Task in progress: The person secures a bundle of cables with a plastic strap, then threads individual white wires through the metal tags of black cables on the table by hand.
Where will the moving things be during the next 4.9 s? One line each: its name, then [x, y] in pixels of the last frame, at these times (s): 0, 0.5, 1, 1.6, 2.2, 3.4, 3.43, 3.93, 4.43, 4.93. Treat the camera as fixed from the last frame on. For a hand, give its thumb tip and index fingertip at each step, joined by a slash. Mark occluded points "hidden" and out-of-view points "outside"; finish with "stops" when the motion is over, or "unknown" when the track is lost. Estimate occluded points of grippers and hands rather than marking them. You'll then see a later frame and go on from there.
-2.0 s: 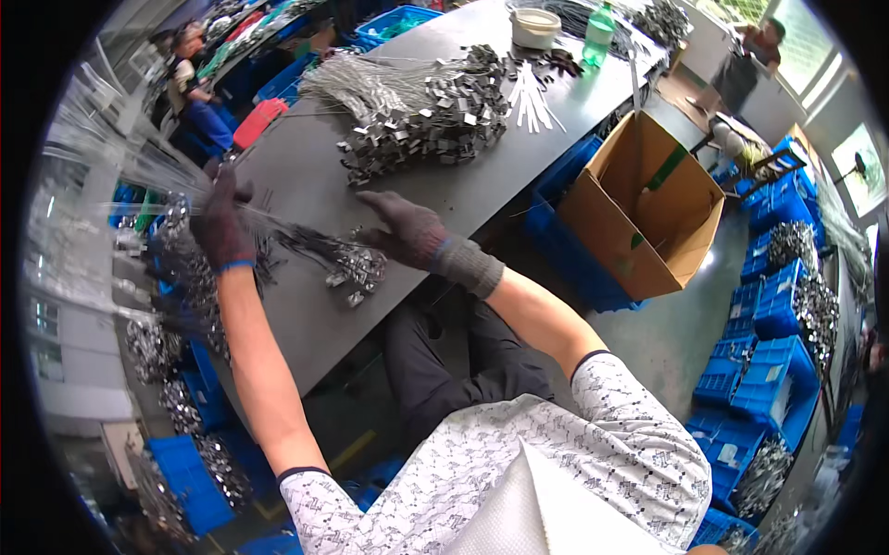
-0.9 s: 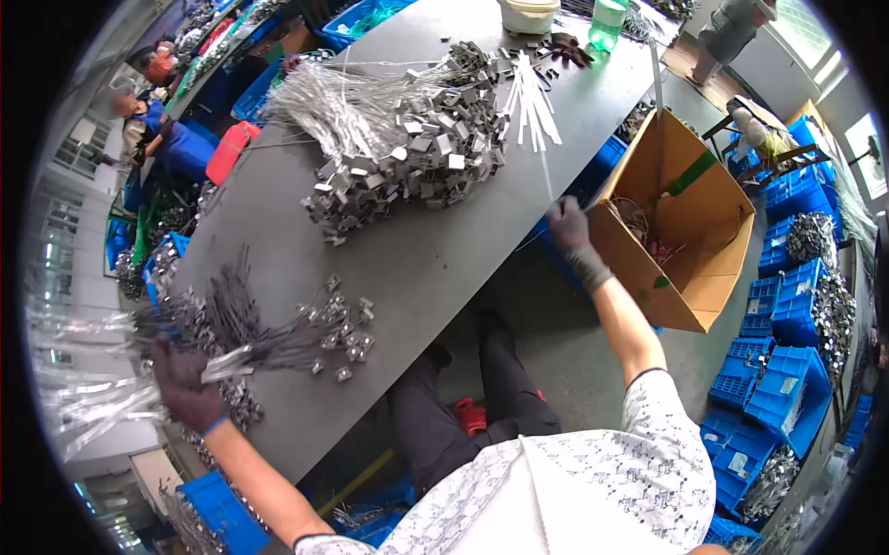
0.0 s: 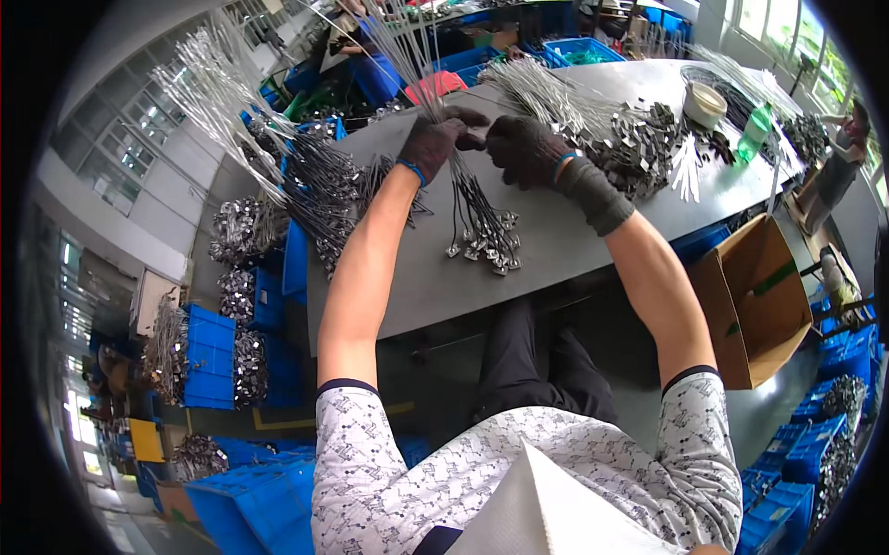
bundle of black-sleeved cables: [451, 153] [452, 148] [468, 158] [475, 156] [474, 151] [477, 156] [478, 154] [476, 158] [475, 160] [471, 164]
white plastic strap: [558, 187] [526, 174] [481, 158] [489, 151] [477, 139] [475, 150] [474, 149] [478, 156] stops
left hand: [466, 126]/[482, 119] [474, 119]/[475, 151] [478, 136]/[470, 144] [456, 121]/[465, 121] [479, 121]/[486, 120] [439, 143]/[454, 163] [438, 143]/[452, 162] [467, 133]/[477, 135] [462, 140]/[469, 134] [471, 145]/[464, 136]
right hand: [485, 145]/[489, 153] [442, 200]/[446, 191] [500, 172]/[485, 174] [514, 163]/[509, 168] [490, 126]/[488, 136] [502, 150]/[496, 155] [502, 150]/[496, 154] [484, 127]/[475, 116] [483, 133]/[481, 135] [484, 149]/[469, 154]

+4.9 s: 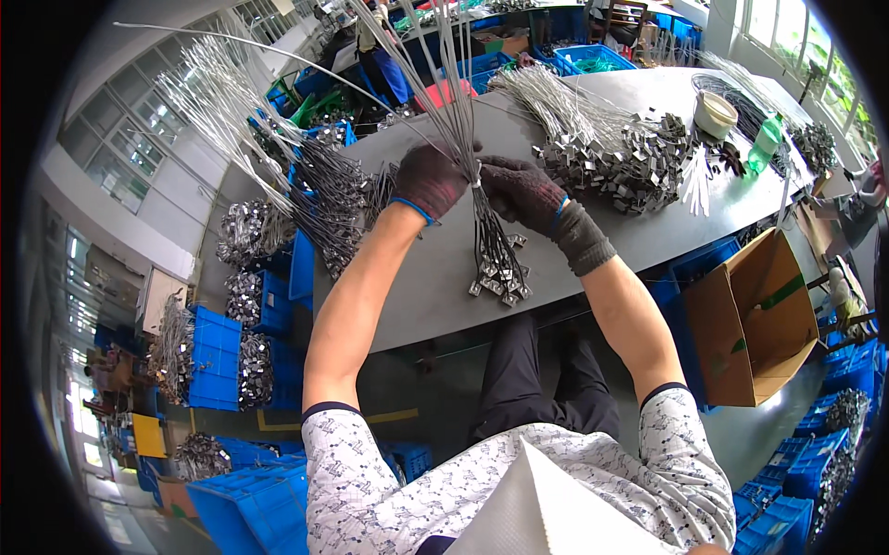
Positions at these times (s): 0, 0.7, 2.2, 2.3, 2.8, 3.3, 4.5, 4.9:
bundle of black-sleeved cables: [475, 183] [481, 191] hidden hidden hidden [444, 208] [349, 269] [342, 260]
white plastic strap: [476, 179] [479, 188] hidden hidden hidden hidden [308, 192] [310, 171]
pile of black sleeves: [381, 191] [381, 191] [381, 191] [381, 191] [381, 191] [381, 191] [406, 195] [448, 185]
left hand: [476, 164]/[469, 154] [450, 183]/[458, 188] unknown
right hand: [488, 170]/[474, 174] [499, 186]/[507, 183] [634, 381]/[633, 377] [634, 381]/[633, 378] [629, 381]/[629, 376] [629, 380]/[626, 377] [380, 216]/[375, 213] [427, 204]/[421, 196]

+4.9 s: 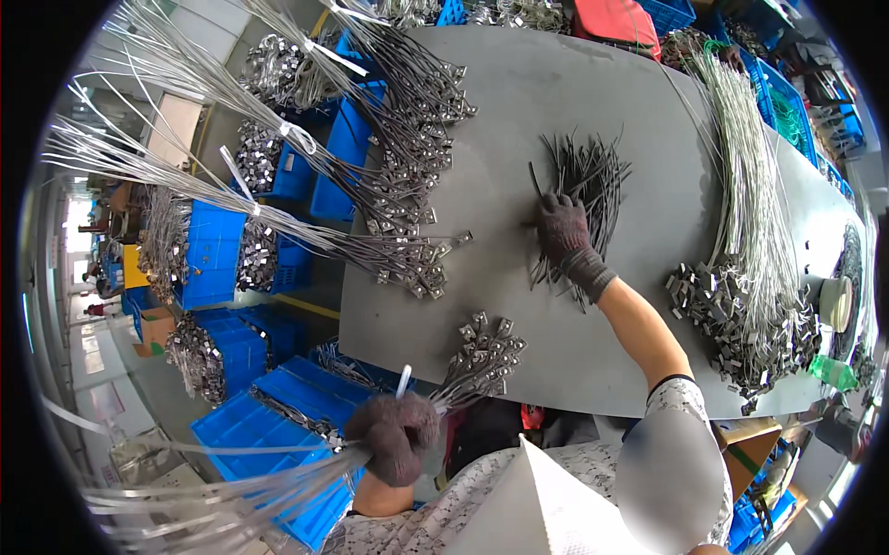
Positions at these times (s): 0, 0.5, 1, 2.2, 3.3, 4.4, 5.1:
bundle of black-sleeved cables: [424, 412] [536, 40] [414, 1] [421, 23] stops
white plastic strap: [404, 382] hidden hidden outside hidden hidden hidden
pile of black sleeves: [583, 201] [561, 222] stops
left hand: [390, 426]/[416, 418] outside/[638, 16] outside [469, 31]/[428, 16] [491, 256]/[479, 245] [535, 356]/[529, 350] [538, 356]/[533, 350]
right hand: [546, 228]/[544, 207] [645, 297]/[657, 284] [634, 313]/[644, 302] [635, 308]/[644, 297] [622, 394]/[632, 383] [686, 323]/[685, 307] [613, 425]/[613, 414]

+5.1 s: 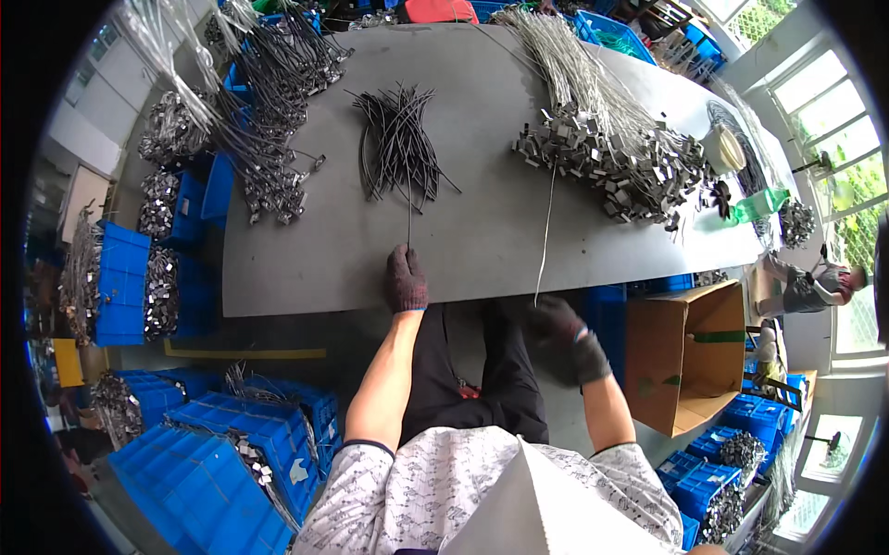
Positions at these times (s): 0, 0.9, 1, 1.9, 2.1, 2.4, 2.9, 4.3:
white wire with metal tag: [547, 229] [540, 342] [534, 333] [551, 311] [535, 167] [519, 156] [487, 146] [490, 143]
black sleeve: [410, 222] [523, 228] [491, 157] [535, 197] [548, 314] [514, 250] [486, 201] [474, 206]
left hand: [412, 251]/[406, 248] [546, 249]/[546, 250] [522, 206]/[522, 210] [555, 250]/[552, 258] [558, 303]/[548, 302] [525, 298]/[520, 295] [490, 237]/[485, 238] [419, 216]/[417, 221]
right hand: [535, 313]/[531, 305] [546, 486]/[548, 481] [552, 480]/[553, 473] [559, 438]/[560, 433] [553, 359]/[556, 346] [533, 288]/[520, 292] [534, 224]/[536, 221] [573, 291]/[571, 284]

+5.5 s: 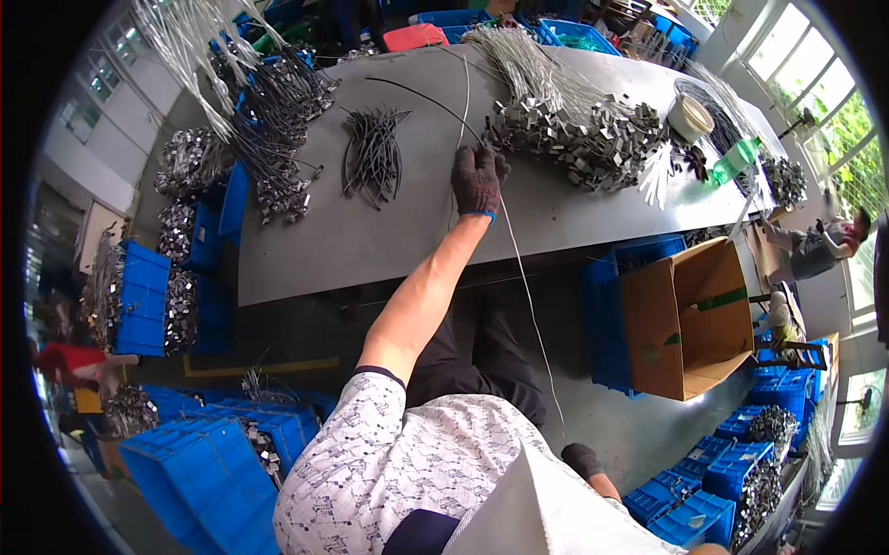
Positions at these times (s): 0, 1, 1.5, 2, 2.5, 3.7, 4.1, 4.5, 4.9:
white wire with metal tag: [528, 291] [473, 142] [461, 130] [454, 135] stops
white wire with metal tag: hidden hidden hidden [533, 173] [567, 210] [528, 302] [517, 284] [477, 143] [448, 132]
black sleeve: [428, 99] [486, 189] [465, 174] [454, 182] stops
black sleeve: hidden hidden hidden hidden hidden [436, 98] [504, 230] [492, 197] [458, 185]
left hand: [489, 144]/[491, 151] [492, 242]/[492, 244] [456, 211]/[454, 215] [384, 206]/[381, 210] [388, 191]/[387, 195] [490, 149]/[495, 158] [510, 258]/[509, 256] [505, 254]/[505, 255] [399, 187]/[387, 182]
right hand: [566, 457]/[566, 457] [497, 234]/[506, 228] [521, 119]/[529, 120] [528, 192]/[524, 198] [574, 313]/[578, 305] [568, 463]/[565, 455] [558, 403]/[559, 398] [508, 250]/[515, 239] [510, 163]/[523, 144]

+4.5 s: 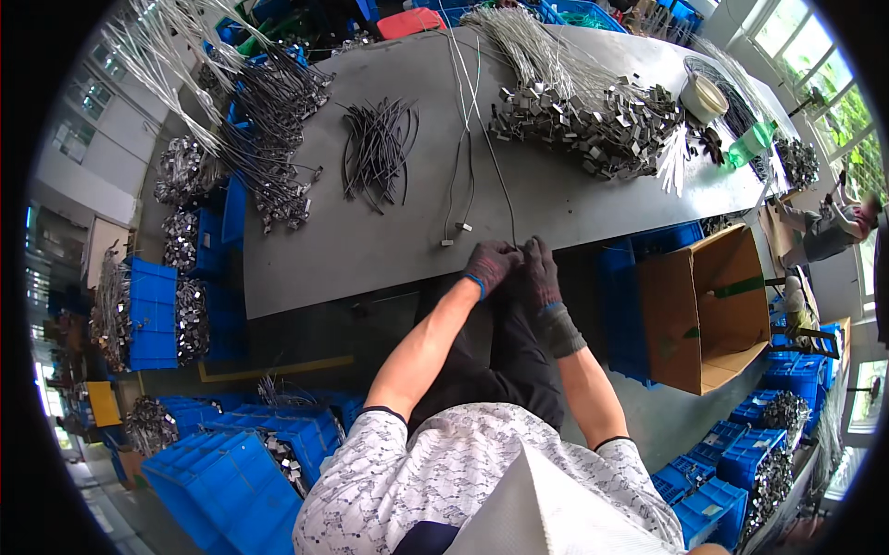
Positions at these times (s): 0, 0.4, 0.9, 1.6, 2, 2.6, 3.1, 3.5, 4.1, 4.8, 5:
white wire with metal tag: [486, 136] [453, 126] stops
white wire with metal tag: hidden hidden hidden [562, 175] [547, 264] [522, 279] [522, 298] [517, 290] [517, 252] [446, 134] [443, 139]
black sleeve: [506, 194] [467, 182] stops
black sleeve: hidden hidden hidden [421, 230] [528, 238] [455, 123] [474, 150] [416, 113] [466, 176] [465, 184] [457, 195]
left hand: [521, 254]/[521, 255] [405, 187]/[393, 182] [388, 188]/[381, 191] [426, 239]/[432, 238] [544, 253]/[542, 250] [472, 147]/[479, 155] [486, 183]/[486, 182] [460, 158]/[461, 162] [506, 230]/[507, 234] [481, 216]/[475, 220] [427, 203]/[422, 206]
right hand: [525, 251]/[531, 237] [523, 158]/[536, 137] [532, 124]/[541, 117] [547, 248]/[544, 243] [576, 430]/[577, 427] [582, 445]/[580, 441] [578, 452]/[576, 448] [592, 444]/[591, 443] [568, 400]/[567, 398] [524, 188]/[522, 192] [545, 147]/[540, 152]

